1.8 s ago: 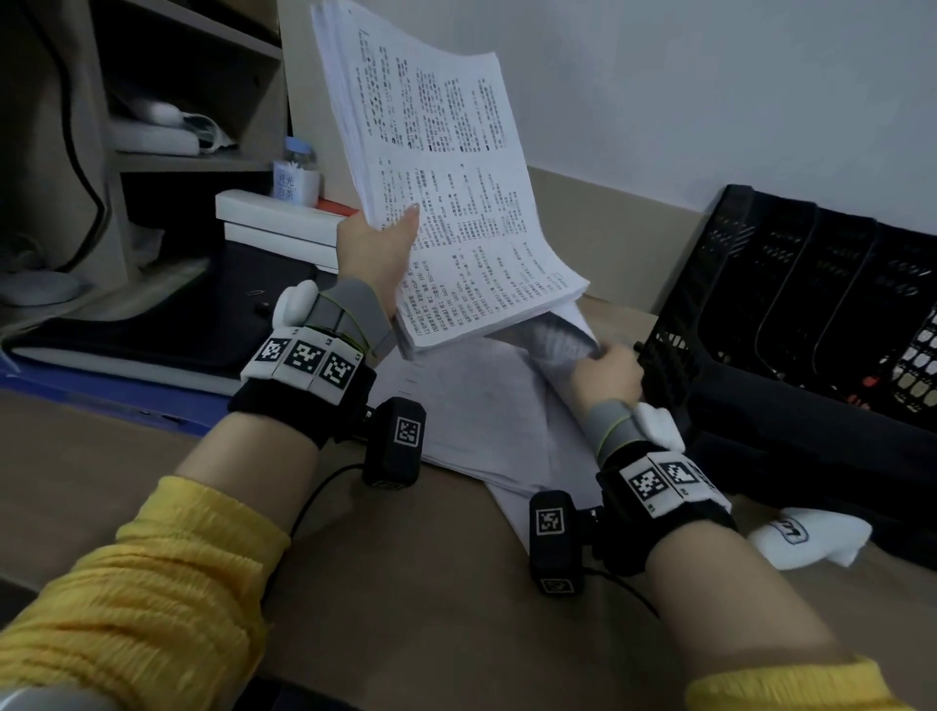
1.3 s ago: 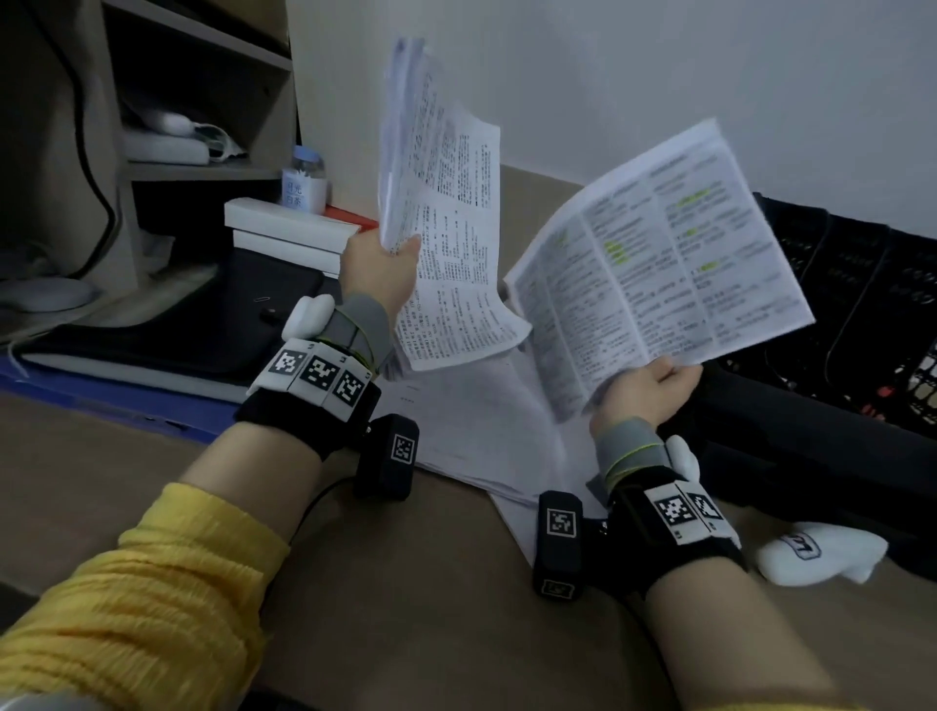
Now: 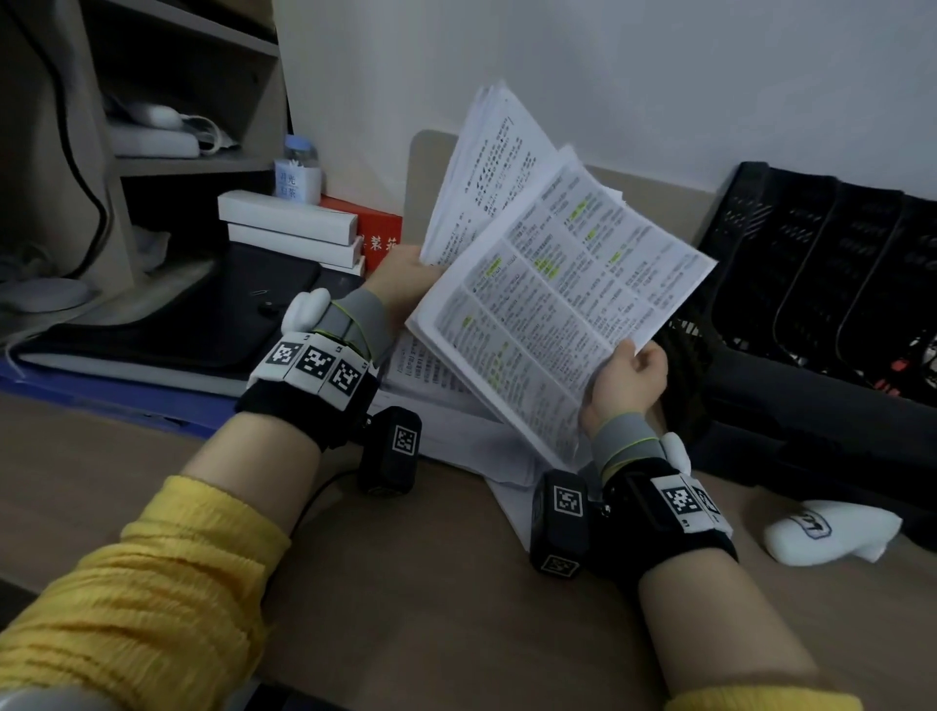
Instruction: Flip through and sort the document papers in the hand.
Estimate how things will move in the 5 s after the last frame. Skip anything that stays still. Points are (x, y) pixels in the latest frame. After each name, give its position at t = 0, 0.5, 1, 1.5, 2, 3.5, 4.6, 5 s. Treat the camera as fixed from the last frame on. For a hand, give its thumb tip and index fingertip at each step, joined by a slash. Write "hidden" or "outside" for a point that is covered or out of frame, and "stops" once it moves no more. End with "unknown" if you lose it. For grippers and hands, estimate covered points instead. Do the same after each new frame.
thick stack of printed papers: (483, 183) (516, 265) (527, 287) (533, 222) (526, 245) (445, 241) (442, 245) (413, 226)
yellow-highlighted text sheets: (556, 301) (541, 286) (541, 294) (540, 222) (536, 245) (455, 248) (452, 252) hidden
filled-in form sheets: (476, 444) (476, 444) (476, 444) (476, 444) (476, 444) (515, 395) (640, 269) (644, 222)
left hand: (461, 279)/(467, 271) (465, 278)/(470, 290) (505, 289)/(496, 270) (470, 236)/(466, 228) (483, 284)/(475, 271) (418, 244)/(412, 246) (413, 251)/(403, 252) (406, 261)/(391, 263)
right hand: (624, 343)/(618, 345) (610, 328)/(605, 337) (619, 333)/(623, 334) (556, 317)/(574, 301) (538, 332)/(541, 311) (578, 380)/(571, 364) (639, 324)/(624, 319) (644, 317)/(637, 302)

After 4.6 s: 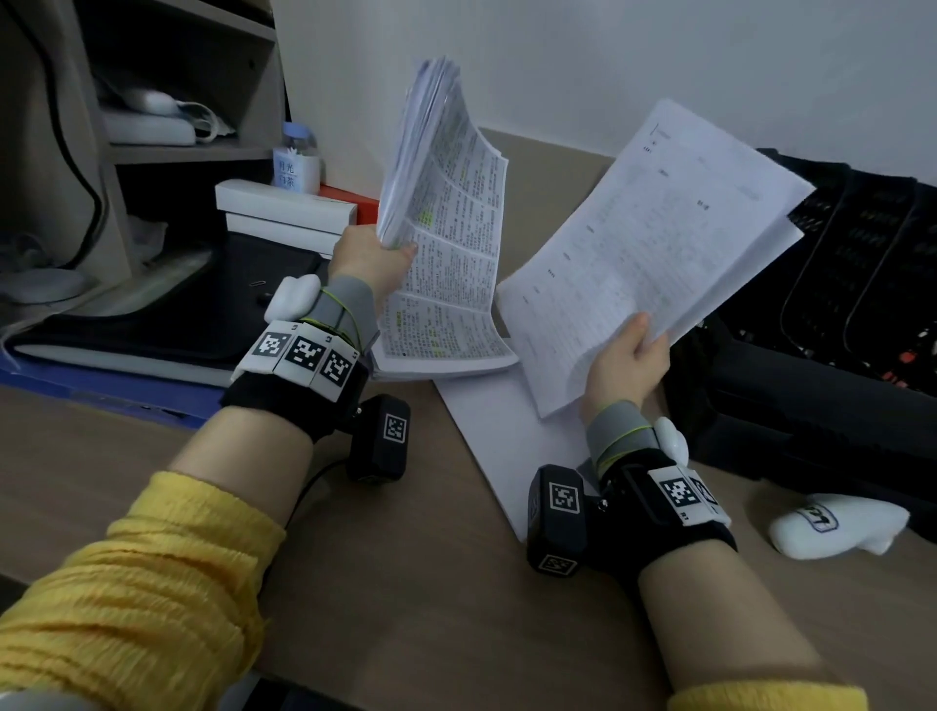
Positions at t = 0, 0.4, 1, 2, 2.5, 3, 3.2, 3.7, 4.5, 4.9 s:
thick stack of printed papers: (444, 235) (414, 215) (478, 157) (466, 172) (498, 244) (530, 276) (559, 247) (568, 225) (554, 240) (542, 248)
filled-in form sheets: (651, 257) (658, 206) (543, 274) (551, 296) (533, 274) (556, 277) (569, 249) (573, 228) (553, 242) (545, 249)
left hand: (414, 241)/(404, 242) (407, 251)/(391, 253) (416, 245)/(453, 287) (450, 242)/(441, 237) (431, 259)/(435, 283) (491, 233)/(495, 241) (490, 267)/(484, 228) (495, 257)/(486, 220) (480, 212)/(454, 232) (486, 241)/(476, 246)
right hand: (644, 316)/(629, 310) (650, 308)/(643, 293) (594, 311)/(588, 305) (604, 332)/(606, 324) (583, 307)/(586, 297) (608, 315)/(630, 297) (618, 296)/(675, 279) (628, 280)/(646, 259) (666, 275)/(619, 270) (648, 273)/(583, 270)

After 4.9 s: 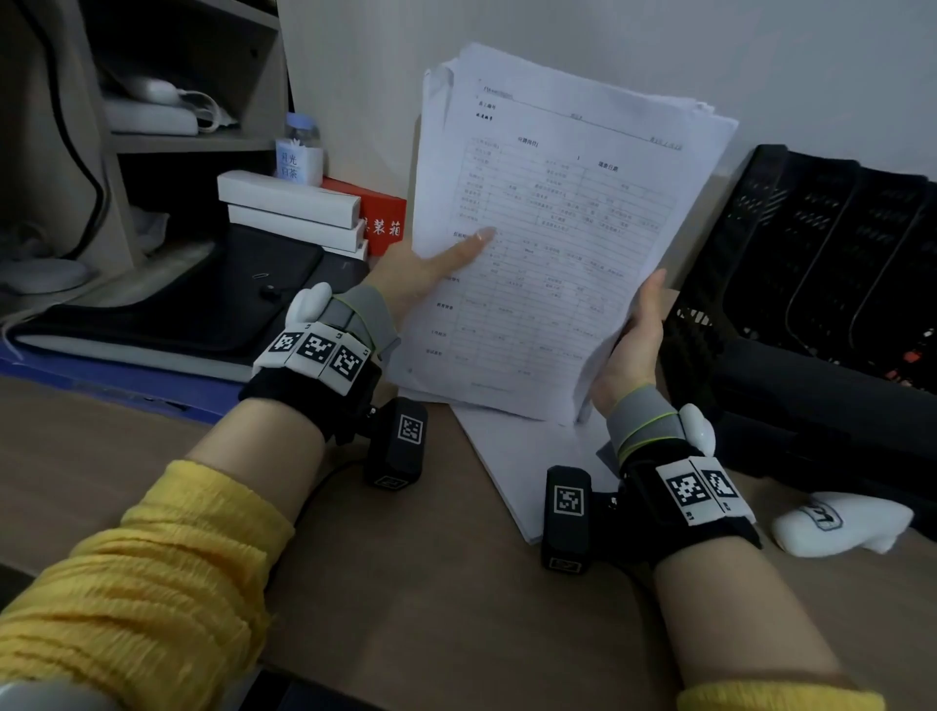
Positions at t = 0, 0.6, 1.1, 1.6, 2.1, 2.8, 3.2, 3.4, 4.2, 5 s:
thick stack of printed papers: (549, 242) (559, 218) (540, 228) (547, 228) (517, 269) (496, 301) (498, 300) (488, 287) (444, 249) (450, 252)
filled-in form sheets: (556, 242) (559, 218) (540, 228) (547, 228) (517, 269) (499, 301) (500, 300) (492, 287) hidden hidden
blank grid table sheets: (527, 454) (527, 454) (527, 454) (527, 454) (527, 454) (549, 458) (547, 456) (593, 364) (506, 268) (524, 280)
left hand: (492, 234)/(481, 239) (505, 264)/(488, 248) (498, 293)/(494, 276) (499, 284)/(496, 264) (477, 274)/(468, 271) (473, 293)/(448, 285) (473, 294)/(448, 287) (468, 281)/(438, 276) (457, 271)/(440, 263) (465, 268)/(459, 264)
right hand: (656, 268)/(589, 264) (610, 263)/(600, 262) (559, 290)/(567, 291) (571, 296)/(583, 289) (557, 307)/(559, 310) (588, 384)/(616, 384) (596, 363)/(606, 379) (632, 344)/(627, 343) (474, 281)/(466, 292) (446, 319)/(512, 275)

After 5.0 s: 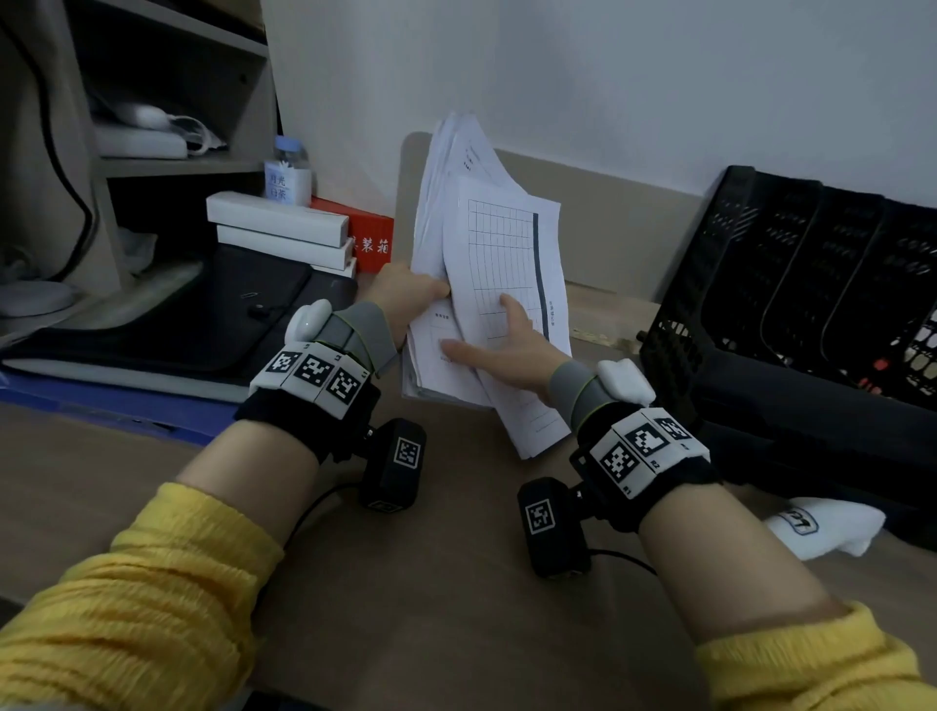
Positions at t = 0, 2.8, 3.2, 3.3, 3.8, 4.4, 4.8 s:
thick stack of printed papers: (436, 271) (478, 308) (494, 317) (500, 309) (513, 239) (523, 253) (525, 257)
blank grid table sheets: (505, 301) (497, 316) (509, 321) (513, 315) (519, 243) (530, 260) (530, 261)
left hand: (451, 286)/(445, 282) (436, 294)/(447, 299) (437, 253)/(453, 272) (440, 229)/(467, 254) (466, 281)/(451, 261) (476, 293)/(459, 282) (477, 306)/(462, 293)
right hand: (433, 337)/(497, 292) (552, 340)/(568, 309) (552, 338)/(558, 342) (560, 331)/(566, 333) (574, 288)/(580, 276) (563, 298)/(561, 297) (540, 332)/(538, 336)

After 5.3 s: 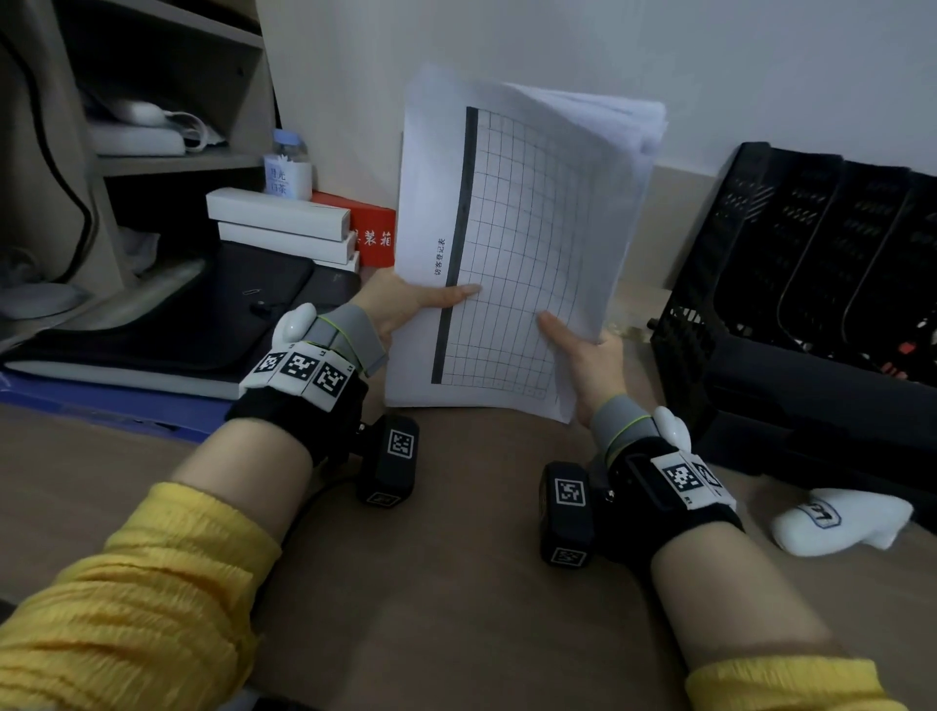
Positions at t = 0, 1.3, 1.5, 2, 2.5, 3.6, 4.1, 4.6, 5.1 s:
thick stack of printed papers: (512, 249) (527, 256) (517, 287) (504, 290) (502, 281) (437, 269) (448, 270) (476, 277) (476, 265)
blank grid table sheets: (515, 252) (532, 259) (522, 290) (509, 289) (536, 271) (511, 253) (581, 221) (508, 250) (494, 249)
left hand: (482, 292)/(463, 273) (480, 326)/(465, 312) (471, 310)/(471, 308) (463, 306)/(458, 308) (446, 250)/(459, 277) (432, 260)/(434, 251) (438, 255)/(434, 256) (430, 272)/(432, 265) (420, 258)/(423, 258)
right hand: (538, 318)/(544, 316) (570, 291)/(570, 295) (575, 316)/(572, 305) (579, 334)/(586, 283) (588, 320)/(587, 332) (560, 341)/(561, 343) (580, 329)/(574, 336) (579, 304)/(576, 308) (593, 292)/(587, 289)

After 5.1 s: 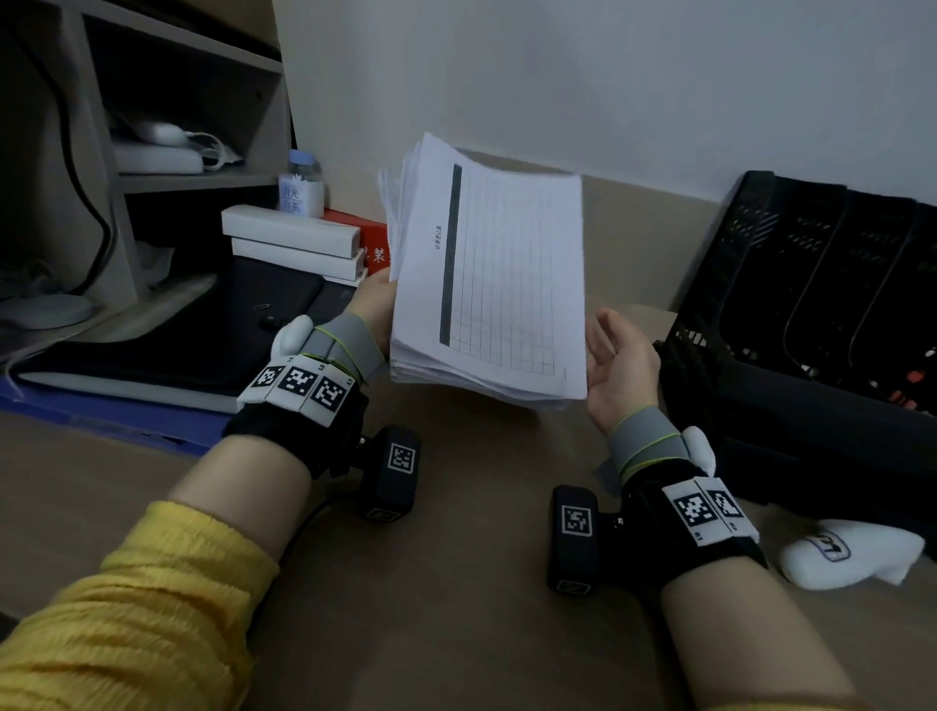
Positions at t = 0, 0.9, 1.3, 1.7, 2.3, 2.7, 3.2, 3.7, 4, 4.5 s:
thick stack of printed papers: (483, 286) (422, 291) (463, 249) (458, 205) (439, 207) (449, 224) (442, 256) (447, 261) (459, 262) (472, 249)
blank grid table sheets: (501, 271) (525, 268) (599, 301) (531, 338) (440, 350) (438, 358) (439, 379) stops
left hand: (428, 279)/(431, 278) (438, 261)/(440, 262) (409, 231)/(411, 240) (389, 204)/(406, 216) (381, 206)/(394, 224) (386, 215)/(388, 226) (392, 234)/(391, 240) (393, 235)/(392, 244) (405, 235)/(405, 247) (391, 199)/(410, 243)
right hand: (599, 315)/(592, 312) (593, 347)/(581, 341) (610, 385)/(605, 355) (560, 375)/(552, 356) (500, 383)/(490, 372) (491, 383)/(488, 380) (543, 317)/(520, 321) (520, 327)/(526, 311) (528, 327)/(525, 326) (553, 322)/(539, 324)

